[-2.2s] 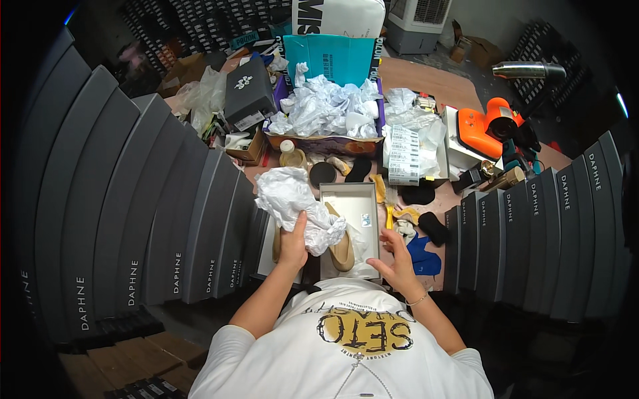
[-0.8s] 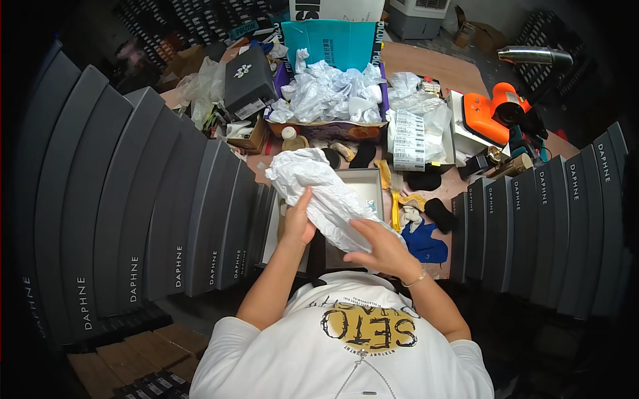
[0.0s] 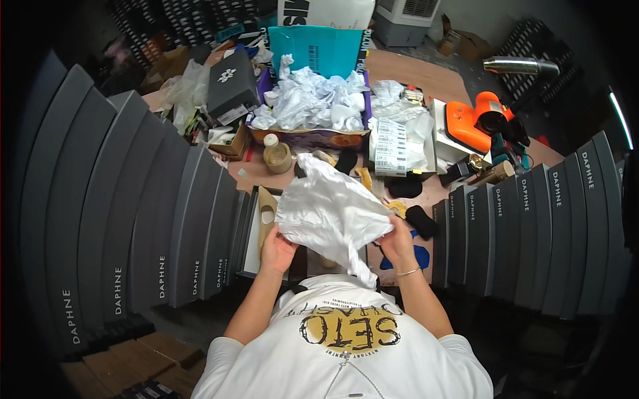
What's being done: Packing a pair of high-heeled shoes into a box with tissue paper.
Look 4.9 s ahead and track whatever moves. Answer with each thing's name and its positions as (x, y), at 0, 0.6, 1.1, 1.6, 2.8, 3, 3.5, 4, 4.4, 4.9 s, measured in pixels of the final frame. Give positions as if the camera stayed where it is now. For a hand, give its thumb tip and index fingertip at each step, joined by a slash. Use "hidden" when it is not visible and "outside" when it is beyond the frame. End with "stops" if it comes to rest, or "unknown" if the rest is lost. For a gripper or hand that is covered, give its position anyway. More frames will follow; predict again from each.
large white tissue paper sheet: (327, 214) (280, 236) (297, 217) (289, 225) (307, 197) (333, 191) stops
crumpled white tissue paper: hidden (329, 188) (345, 198) stops
left hand: (277, 223)/(287, 217) (245, 215)/(248, 206) (262, 225)/(261, 223) (257, 220)/(248, 213) (290, 204)/(282, 189) (290, 194)/(284, 181) (325, 172)/(318, 167) (318, 188)/(316, 180) (351, 129)/(347, 120) (339, 138)/(329, 145)
right hand: (393, 217)/(385, 215) (347, 222)/(348, 217) (346, 233)/(352, 229) (343, 130)/(341, 127) (355, 130)/(355, 132) (353, 111)/(354, 116) (331, 163)/(329, 159) (336, 117)/(339, 120) (349, 138)/(351, 135) (347, 138)/(349, 135)

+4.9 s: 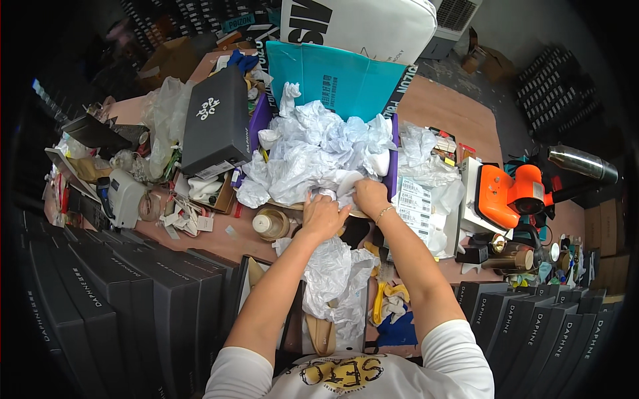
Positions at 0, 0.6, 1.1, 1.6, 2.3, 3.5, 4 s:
thin white tissue paper piece: hidden (346, 191) (342, 188) (346, 210) (355, 254) (328, 378) (325, 359)
left hand: (347, 207)/(334, 210) (339, 203)/(333, 189) (339, 197)/(324, 183) (348, 206)/(340, 187) (320, 238)/(337, 225) (336, 386)/(341, 385) (329, 365)/(337, 359)
right hand: (355, 198)/(359, 192) (364, 193)/(364, 188) (353, 200)/(361, 195) (272, 192)/(255, 179) (378, 265)/(375, 252) outside (401, 341)/(400, 343)

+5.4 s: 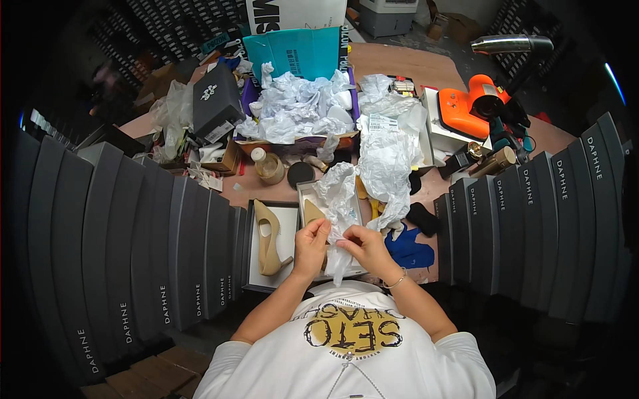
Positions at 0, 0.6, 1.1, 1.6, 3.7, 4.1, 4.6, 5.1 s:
large white tissue paper sheet: (385, 170) (385, 170) (385, 170) (385, 157) (369, 295) (372, 332) (387, 354) (408, 377)
thin white tissue paper piece: (336, 249) (341, 244) (368, 231) (377, 207) hidden hidden hidden hidden
left hand: (330, 223)/(335, 222) (322, 227)/(328, 226) (336, 220)/(338, 219) (373, 198)/(348, 180) (364, 259)/(377, 257) (371, 319)/(383, 306) (402, 356)/(406, 341) (410, 368)/(421, 356)
right hand: (340, 244)/(347, 238) (359, 244)/(364, 231) (404, 212)/(398, 216) (397, 185)/(401, 184) (397, 290)/(391, 279) (383, 362)/(390, 328) (409, 365)/(423, 359) outside/(425, 397)

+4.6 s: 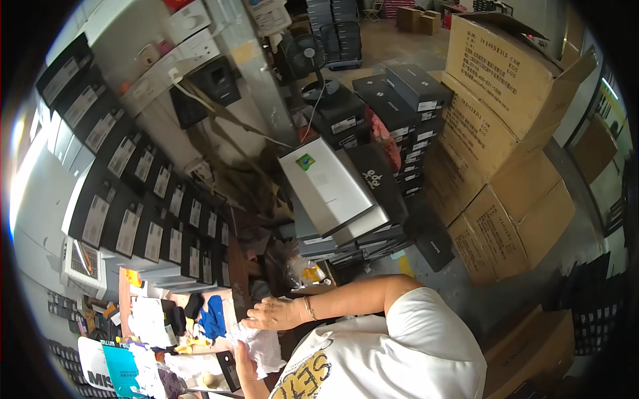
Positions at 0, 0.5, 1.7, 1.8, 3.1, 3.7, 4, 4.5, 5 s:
beige high-heeled shoe: hidden hidden hidden hidden outside outside (210, 392) (200, 394) outside
large white tissue paper sheet: (260, 347) (272, 327) (273, 337) (267, 343) (193, 391) outside (201, 398) (190, 394) outside
left hand: (244, 341)/(245, 332) (249, 335)/(236, 327) (277, 351)/(274, 339) (270, 355)/(269, 343) outside outside/(219, 398) (215, 395)/(218, 392) (210, 395)/(206, 396) outside
right hand: (264, 326)/(248, 319) (324, 298)/(313, 291) (274, 320)/(270, 319) (270, 323)/(268, 322) (204, 386)/(199, 385) outside (215, 393)/(212, 395) (203, 394)/(180, 381) (201, 398)/(182, 388)

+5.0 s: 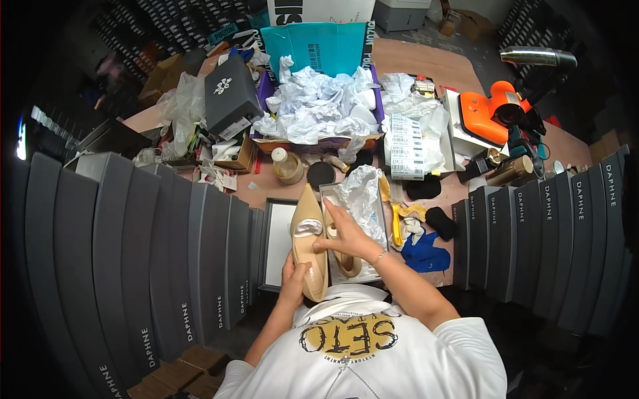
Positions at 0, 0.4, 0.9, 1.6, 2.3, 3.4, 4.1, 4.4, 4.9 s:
beige high-heeled shoe: (310, 242) (283, 252) stops
large white tissue paper sheet: (308, 227) hidden hidden (296, 238) stops
crumpled white tissue paper: (361, 199) (361, 199) (321, 220) (343, 201) (345, 202) (338, 201) (351, 215) (335, 253) (366, 243)
small translucent tissue scrap: (351, 151) (351, 151) (351, 151) (339, 213) (357, 235) (365, 227) (350, 252) hidden hidden
left hand: (308, 264)/(303, 246) (332, 220)/(302, 193) (307, 226)/(306, 215) (339, 227)/(337, 214) (332, 232)/(337, 221) (329, 228)/(336, 215) (332, 236)/(339, 223) (330, 241)/(329, 229) (350, 250)/(356, 228)
right hand: (316, 243)/(326, 200) (358, 209)/(359, 205) (358, 161)/(360, 159) (354, 215)/(352, 215) (374, 228)/(364, 222) (363, 245)/(370, 234) (392, 241)/(392, 207) (381, 284)/(365, 282) (381, 244)/(373, 233)

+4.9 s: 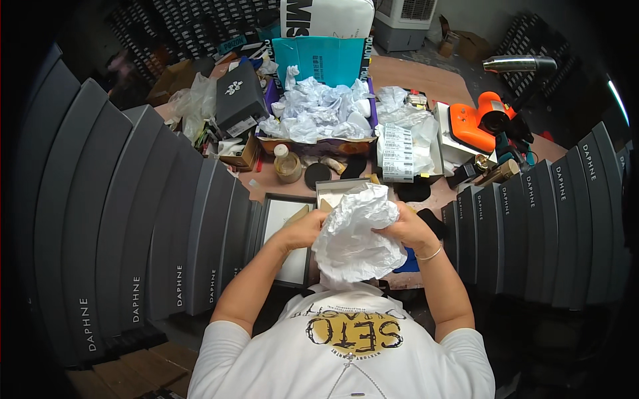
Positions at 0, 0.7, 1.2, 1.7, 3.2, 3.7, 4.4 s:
beige high-heeled shoe: (343, 259) (343, 259) (343, 259) (343, 259) (343, 259) (341, 242) (362, 224)
crumpled white tissue paper: (357, 236) (344, 247) (349, 253) (340, 249) (356, 243) (333, 227) (363, 207)
left hand: (341, 233)/(348, 215) (339, 228)/(347, 222) (341, 240)/(347, 223) (340, 250)/(346, 237) (340, 262)/(335, 248) (352, 250)/(346, 246) (362, 254)/(348, 225)
right hand: (370, 226)/(363, 216) (370, 232)/(356, 213) (356, 252)/(348, 234) (352, 262)/(346, 224) (355, 255)/(355, 231) (333, 233)/(332, 221) (353, 220)/(366, 185)

